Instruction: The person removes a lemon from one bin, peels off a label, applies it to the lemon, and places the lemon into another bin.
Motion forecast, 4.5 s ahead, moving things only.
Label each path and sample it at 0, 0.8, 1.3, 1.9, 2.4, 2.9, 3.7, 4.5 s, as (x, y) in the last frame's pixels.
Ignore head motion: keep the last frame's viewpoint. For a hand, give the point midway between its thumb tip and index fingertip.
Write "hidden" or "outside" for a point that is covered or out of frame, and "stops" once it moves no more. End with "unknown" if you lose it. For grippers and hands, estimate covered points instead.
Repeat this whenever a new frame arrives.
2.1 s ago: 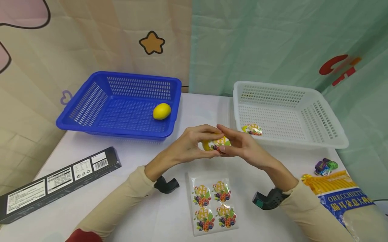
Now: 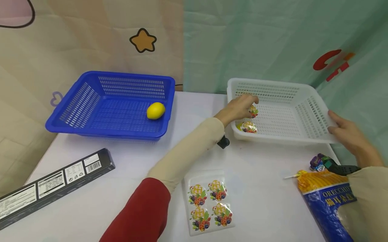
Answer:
yellow lemon: (250, 111) (246, 116) stops
yellow lemon: (156, 111) (156, 111) (156, 111) (156, 111) (155, 111) (155, 111) (158, 107) (151, 102)
left hand: (256, 111) (252, 113) (240, 106) (170, 92) (153, 106) (154, 108) (156, 108) (149, 100)

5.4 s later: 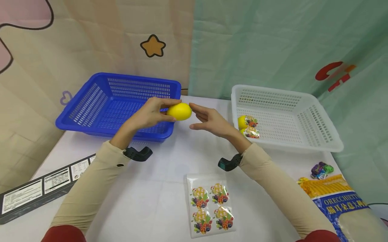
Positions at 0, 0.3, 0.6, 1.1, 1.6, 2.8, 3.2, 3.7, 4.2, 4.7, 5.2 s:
yellow lemon: (179, 112) (200, 122) (206, 132) (206, 142) stops
sheet of fruit stickers: (211, 205) (211, 205) (211, 205) (211, 205) (211, 205) (217, 178) (218, 175) (216, 170) (217, 170) (216, 177) (211, 198)
colorful fruit sticker: (199, 197) (199, 197) (199, 197) (199, 197) (199, 197) (206, 169) (207, 163) (207, 159) (207, 162) (204, 159) (202, 156)
left hand: (177, 111) (198, 121) (205, 131) (205, 141) (206, 144) (205, 157) (206, 158) (207, 155) (205, 157) (201, 153) (199, 149)
right hand: (188, 114) (205, 120) (209, 130) (209, 141) (220, 147) (224, 160) (226, 155) (227, 155) (226, 156) (223, 165) (216, 179)

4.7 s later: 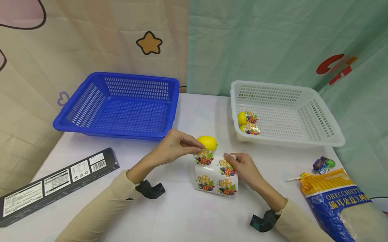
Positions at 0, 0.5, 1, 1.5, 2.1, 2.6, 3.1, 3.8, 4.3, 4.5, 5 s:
yellow lemon: (207, 143) (207, 143) (207, 143) (207, 143) (203, 148) (203, 148) (202, 149) (202, 150) stops
sheet of fruit stickers: (216, 175) (211, 197) stops
colorful fruit sticker: (204, 157) (202, 154) (200, 153) (201, 152) (204, 149) (205, 148) (204, 149) (204, 150) stops
left hand: (201, 151) (198, 148) (197, 148) (197, 147) (199, 144) (200, 144) (201, 143) (200, 141) (201, 142) (201, 147) (202, 148)
right hand: (224, 163) (216, 177) (222, 158) (212, 144) (200, 149) (199, 149) (198, 149) (198, 152) stops

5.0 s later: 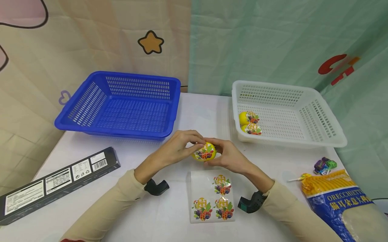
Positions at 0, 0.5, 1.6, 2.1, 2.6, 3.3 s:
yellow lemon: (204, 152) (206, 150) (210, 143) (208, 143) (208, 141) hidden
colorful fruit sticker: (205, 152) (207, 149) (213, 143) (211, 143) (212, 141) hidden
left hand: (203, 147) (208, 150) (213, 144) stops
right hand: (201, 153) (204, 149) (212, 143) (268, 124) (341, 124) unknown

